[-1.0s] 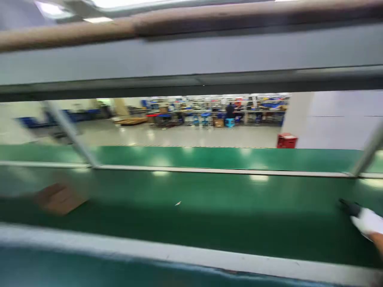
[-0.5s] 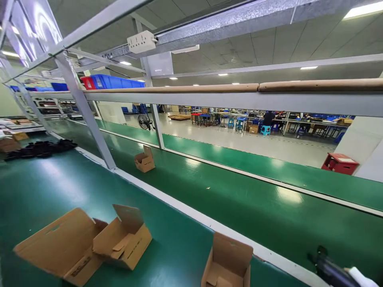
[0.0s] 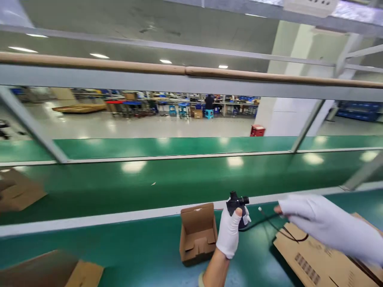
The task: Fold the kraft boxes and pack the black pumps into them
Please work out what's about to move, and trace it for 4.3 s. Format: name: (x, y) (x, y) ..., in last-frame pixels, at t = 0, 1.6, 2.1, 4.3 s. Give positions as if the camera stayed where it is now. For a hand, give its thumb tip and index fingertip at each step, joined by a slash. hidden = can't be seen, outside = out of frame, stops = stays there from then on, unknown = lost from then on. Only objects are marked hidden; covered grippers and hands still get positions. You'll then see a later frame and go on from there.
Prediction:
black pump with cable: (238, 209) (227, 214) (224, 217) (209, 182)
kraft cardboard box: (198, 235) (198, 235) (198, 235) (217, 180)
left hand: (240, 208)/(244, 210) (236, 215)/(228, 202) (230, 219)/(224, 201) (246, 255)/(250, 230)
right hand: (286, 209)/(274, 215) outside (276, 226)/(265, 228) (237, 185)/(236, 183)

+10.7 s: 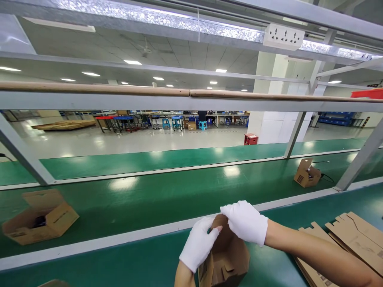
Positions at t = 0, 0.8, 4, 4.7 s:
kraft cardboard box: (224, 257) (223, 257) (206, 246) (206, 246)
black pump with cable: hidden (313, 177) (228, 218) (226, 221)
left hand: (220, 226)/(225, 226) (218, 228)/(223, 225) (218, 208)/(230, 207) (224, 215)/(225, 211)
right hand: (234, 218)/(228, 217) (231, 221)/(227, 219) (280, 231)/(274, 238) (264, 223)/(256, 227)

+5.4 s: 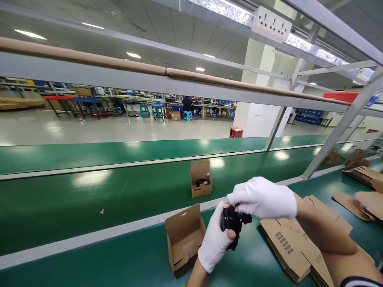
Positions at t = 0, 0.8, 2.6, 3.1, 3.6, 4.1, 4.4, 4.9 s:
kraft cardboard box: (185, 238) (185, 238) (199, 192) (225, 174) stops
black pump with cable: (232, 222) (232, 232) (194, 197) (225, 176) stops
kraft cardboard box: (290, 246) (290, 246) (290, 246) (290, 246) (299, 227) (258, 234) (249, 244) (225, 245)
left hand: (232, 229)/(233, 205) (240, 235)/(231, 207) (213, 225)/(216, 212) (208, 212)/(213, 209) (226, 216)/(225, 206) (213, 200)/(205, 198) (207, 202)/(203, 204) (203, 205)/(202, 206)
right hand: (238, 209)/(234, 210) (247, 217)/(237, 227) (214, 197)/(215, 194) (263, 193)/(267, 192) (272, 197)/(276, 199) (247, 206)/(257, 208) (242, 212)/(248, 215) (224, 234)/(226, 214)

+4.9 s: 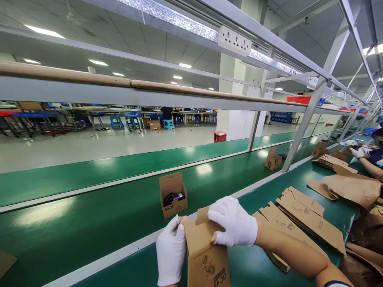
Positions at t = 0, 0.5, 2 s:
kraft cardboard box: (206, 255) (208, 256) (225, 236)
left hand: (186, 217)/(186, 218) (194, 219)/(189, 215) (223, 247)/(215, 216)
right hand: (209, 243)/(212, 222) (214, 282)/(214, 260) (226, 214)/(214, 208)

